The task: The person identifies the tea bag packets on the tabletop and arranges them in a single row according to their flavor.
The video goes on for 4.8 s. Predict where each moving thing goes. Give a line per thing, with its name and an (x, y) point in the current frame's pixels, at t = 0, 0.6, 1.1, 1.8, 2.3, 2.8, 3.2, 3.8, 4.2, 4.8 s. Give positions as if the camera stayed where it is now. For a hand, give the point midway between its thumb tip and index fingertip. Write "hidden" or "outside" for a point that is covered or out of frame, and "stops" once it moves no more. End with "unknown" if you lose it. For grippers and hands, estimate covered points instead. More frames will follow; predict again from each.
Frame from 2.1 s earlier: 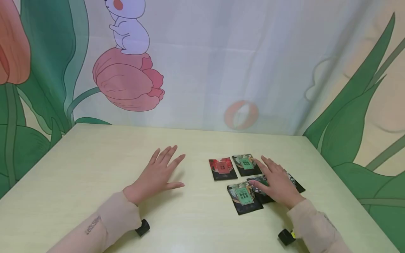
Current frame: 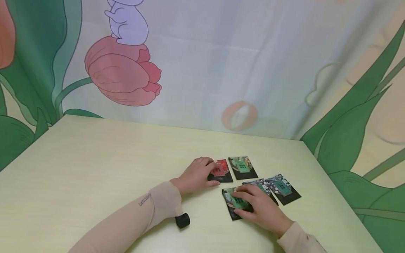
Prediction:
red tea packet: (219, 171) (218, 171) (215, 173) (214, 175) (212, 176) (209, 177) (207, 178) (205, 180) (202, 181) (197, 185)
left hand: (218, 170) (217, 171) (214, 172) (211, 174) (209, 176) (207, 177) (205, 178) (203, 179) (201, 181) (197, 184)

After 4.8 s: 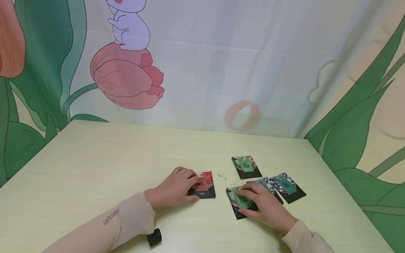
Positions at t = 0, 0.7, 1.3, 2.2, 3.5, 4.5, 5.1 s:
red tea packet: (201, 185) (197, 190) (193, 196) (189, 200) stops
green tea packet: (244, 202) (244, 202) (244, 202) (243, 201) (238, 200) (232, 199) (227, 200)
left hand: (201, 184) (197, 189) (193, 193) (190, 198) stops
right hand: (234, 195) (234, 195) (234, 195) (234, 195) (229, 192) (223, 192) (219, 193)

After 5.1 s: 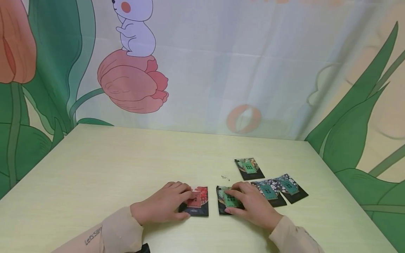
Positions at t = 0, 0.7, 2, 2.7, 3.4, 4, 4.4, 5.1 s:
green tea packet: (249, 169) (249, 169) (249, 169) (249, 169) (249, 169) (243, 168) (240, 169) (237, 173)
right hand: (223, 194) (217, 194) (224, 185) (239, 170) (241, 166) (235, 166) (233, 167) (231, 171)

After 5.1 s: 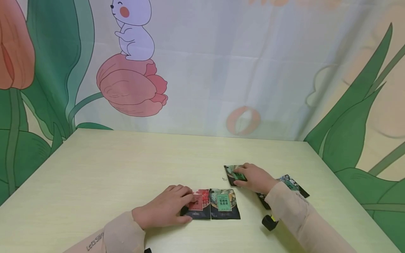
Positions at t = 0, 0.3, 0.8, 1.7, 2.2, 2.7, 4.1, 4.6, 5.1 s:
green tea packet: (238, 175) (239, 178) (242, 182) (246, 190) (248, 195) (249, 198) (250, 202) stops
blue floral tea packet: (268, 197) (268, 197) (268, 197) (268, 197) (268, 197) (268, 197) hidden (284, 199) (284, 199)
right hand: (232, 173) (233, 176) (235, 179) (239, 187) (241, 191) (242, 194) (251, 191) (264, 194) (266, 195)

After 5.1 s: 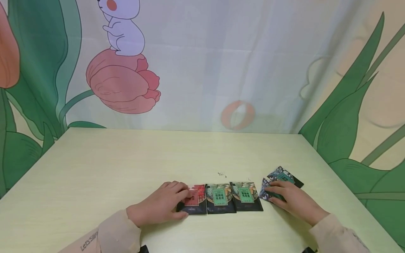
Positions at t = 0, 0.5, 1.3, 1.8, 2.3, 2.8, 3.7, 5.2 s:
right hand: (262, 189) (263, 188) (262, 186) (261, 185) (260, 184) (259, 184) (259, 185) (262, 179)

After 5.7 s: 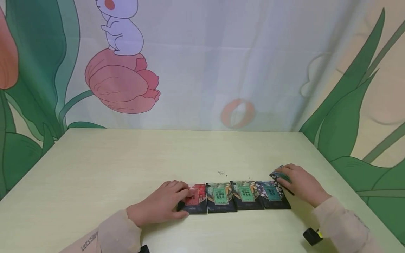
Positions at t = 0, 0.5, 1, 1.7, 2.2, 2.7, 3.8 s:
blue floral tea packet: (288, 179) (289, 179) (289, 179) (290, 180) (292, 181) (294, 184) (296, 191)
right hand: (270, 173) (272, 173) (273, 174) (275, 174) (277, 175) (278, 176) (281, 181)

